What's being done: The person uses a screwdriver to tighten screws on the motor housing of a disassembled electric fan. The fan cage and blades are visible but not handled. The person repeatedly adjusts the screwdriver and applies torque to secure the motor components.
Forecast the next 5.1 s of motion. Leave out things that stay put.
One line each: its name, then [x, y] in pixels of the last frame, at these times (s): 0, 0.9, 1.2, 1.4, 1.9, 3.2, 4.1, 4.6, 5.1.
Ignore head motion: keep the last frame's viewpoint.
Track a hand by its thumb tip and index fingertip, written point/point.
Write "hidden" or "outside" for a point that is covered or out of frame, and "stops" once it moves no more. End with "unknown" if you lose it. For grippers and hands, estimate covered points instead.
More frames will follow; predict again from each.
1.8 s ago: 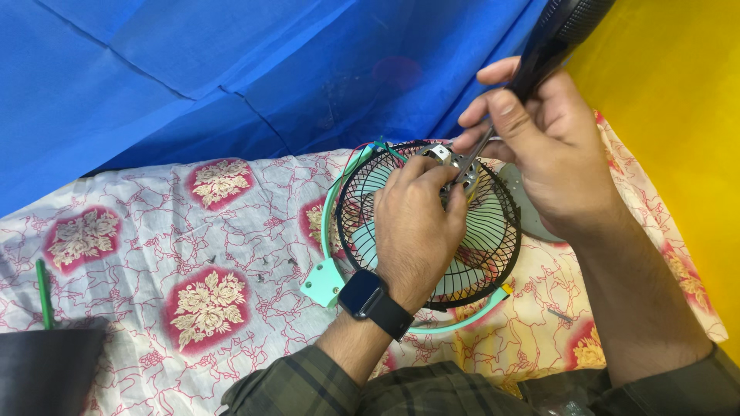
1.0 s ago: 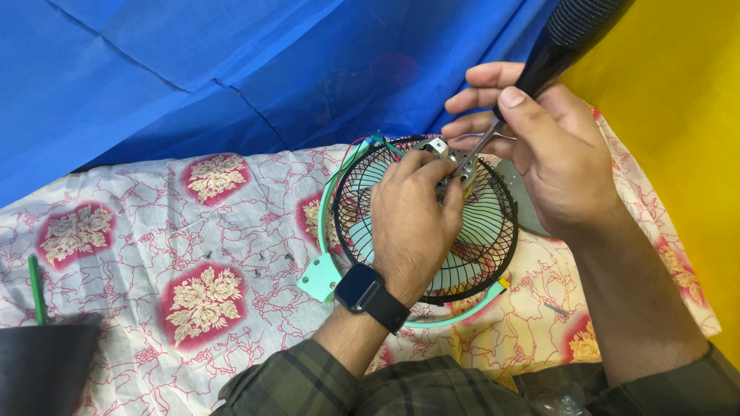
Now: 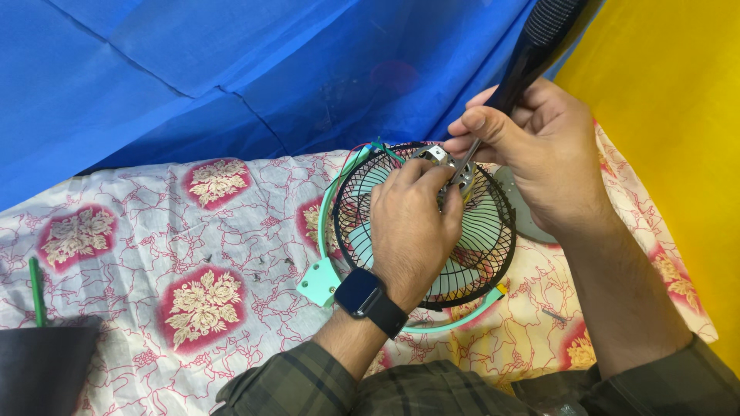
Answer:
black-handled screwdriver: [517, 81] [518, 81] [507, 82] [510, 82] [515, 77] [518, 75] [527, 63] [532, 67] [540, 75]
right hand: [478, 108]/[474, 101] [488, 99]/[481, 79] [483, 101]/[479, 85] [473, 106]/[495, 82] [494, 99]/[487, 85] [482, 104]/[494, 89] [478, 103]/[492, 83] [506, 105]/[485, 91] [531, 94]/[498, 78]

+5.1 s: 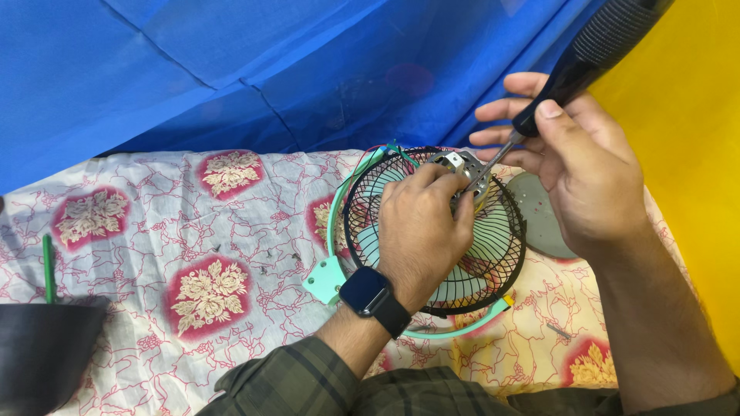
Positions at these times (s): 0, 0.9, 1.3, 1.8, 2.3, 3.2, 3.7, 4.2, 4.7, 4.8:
black-handled screwdriver: [560, 90] [534, 93] [550, 96] [547, 90] [527, 102] [548, 99] [553, 107] [615, 105] [622, 117] [625, 119]
left hand: [469, 196]/[464, 185] [467, 199]/[464, 188] [466, 199]/[463, 186] [470, 195]/[465, 182] [466, 197]/[464, 182] [452, 196]/[446, 159] [454, 199]/[442, 165] [456, 229]/[443, 161] [439, 244]/[450, 149] [434, 245]/[451, 161]
right hand: [549, 109]/[516, 90] [496, 125]/[504, 107] [524, 123]/[497, 98] [512, 106]/[500, 94] [485, 130]/[503, 108] [504, 122]/[526, 87] [508, 142]/[521, 111] [564, 113]/[574, 106] [562, 138]/[565, 126] [564, 139]/[570, 125]

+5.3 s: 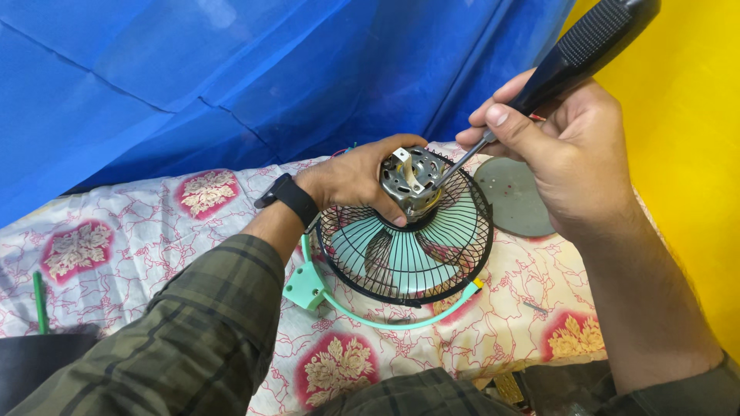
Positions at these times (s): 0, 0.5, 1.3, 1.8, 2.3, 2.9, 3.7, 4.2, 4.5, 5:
black-handled screwdriver: [543, 84] [551, 72] [472, 70] [458, 91] [451, 90] [450, 88] [420, 85] [426, 95] [427, 84] [418, 82]
left hand: [402, 227]/[428, 149] [435, 217]/[390, 148] [420, 217]/[372, 164] [397, 200]/[389, 191] [396, 197]/[390, 188] [396, 197]/[392, 186] [398, 199]/[394, 187] [402, 201]/[401, 186] [407, 190]/[407, 175] [412, 188]/[404, 179]
right hand: [496, 111]/[495, 103] [500, 94]/[498, 92] [437, 99]/[447, 79] [423, 115]/[431, 98] [419, 113]/[427, 96] [417, 111]/[426, 95] [395, 126]/[407, 102] [407, 133]/[392, 115] [415, 121]/[399, 81] [402, 118]/[401, 96]

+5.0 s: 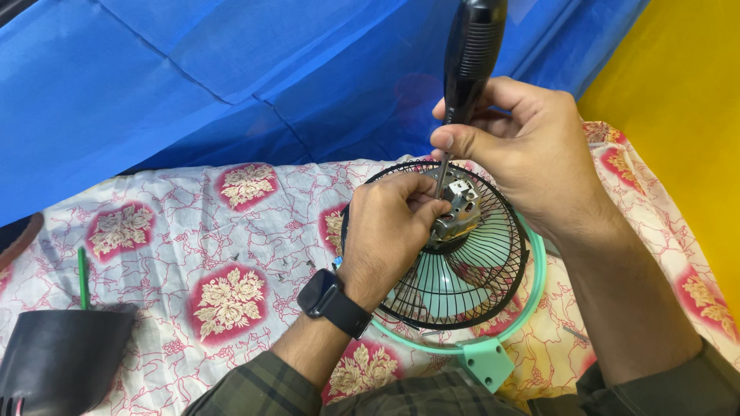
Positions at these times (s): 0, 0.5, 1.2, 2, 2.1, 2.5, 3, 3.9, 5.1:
left hand: [443, 205]/[436, 195] [438, 210]/[429, 202] [445, 214]/[426, 202] [439, 220]/[419, 207] [442, 223]/[421, 210] [444, 219]/[420, 209] [439, 215]/[417, 205] [436, 216]/[427, 203] [438, 214]/[416, 206]
right hand: [441, 136]/[442, 111] [454, 128]/[437, 108] [443, 129]/[450, 100] [432, 138]/[447, 106] [443, 138]/[444, 105] [435, 140]/[444, 102] [449, 132]/[446, 105] [456, 126]/[461, 89] [447, 129]/[446, 100]

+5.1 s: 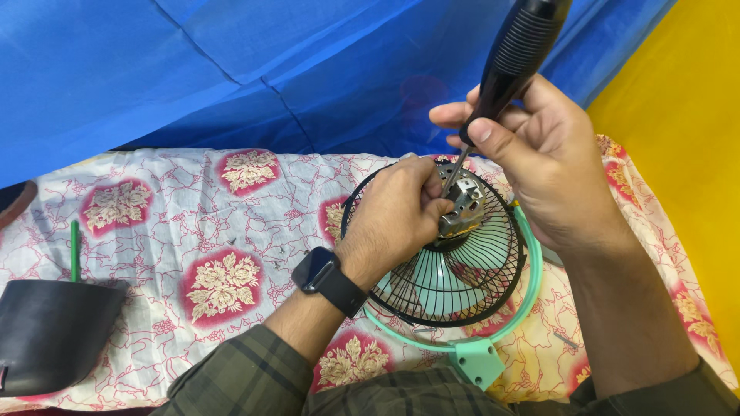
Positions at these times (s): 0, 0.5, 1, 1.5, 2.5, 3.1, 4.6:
black-handled screwdriver: [495, 92] [495, 90] [505, 88] [510, 86] [498, 81] [501, 83] [491, 83]
left hand: [447, 208]/[426, 198] [448, 205]/[437, 198] [451, 210]/[444, 194] [456, 193]/[453, 177] [460, 188]/[451, 180] [463, 190]/[449, 184] [462, 187]/[463, 168]
right hand: [469, 120]/[469, 91] [477, 114]/[480, 74] [477, 113]/[482, 71] [465, 128]/[475, 76] [458, 111]/[461, 80] [462, 108]/[459, 85] [461, 127]/[464, 86]

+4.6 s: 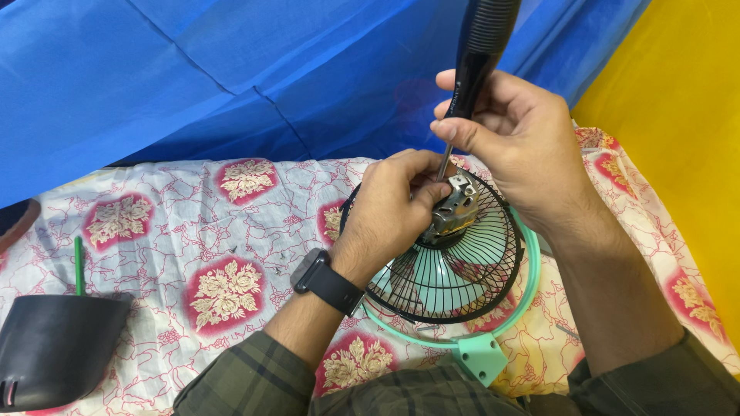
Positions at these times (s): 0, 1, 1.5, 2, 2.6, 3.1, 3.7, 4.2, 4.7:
black-handled screwdriver: [469, 83] [490, 86] [474, 82] [459, 80] [478, 83] [461, 80] stops
left hand: [450, 186]/[451, 168] [444, 207]/[433, 192] [443, 209]/[428, 196] [441, 208]/[423, 196] [439, 201]/[425, 193] [431, 200]/[430, 190] [440, 203]/[428, 190] [435, 200]/[437, 182] [442, 201]/[427, 185]
right hand: [443, 127]/[443, 87] [443, 122]/[444, 88] [447, 112]/[447, 87] [443, 112]/[439, 85] [443, 109]/[441, 93] [456, 113]/[447, 75] [458, 110]/[458, 77] [456, 96]/[456, 69] [447, 106]/[446, 80]

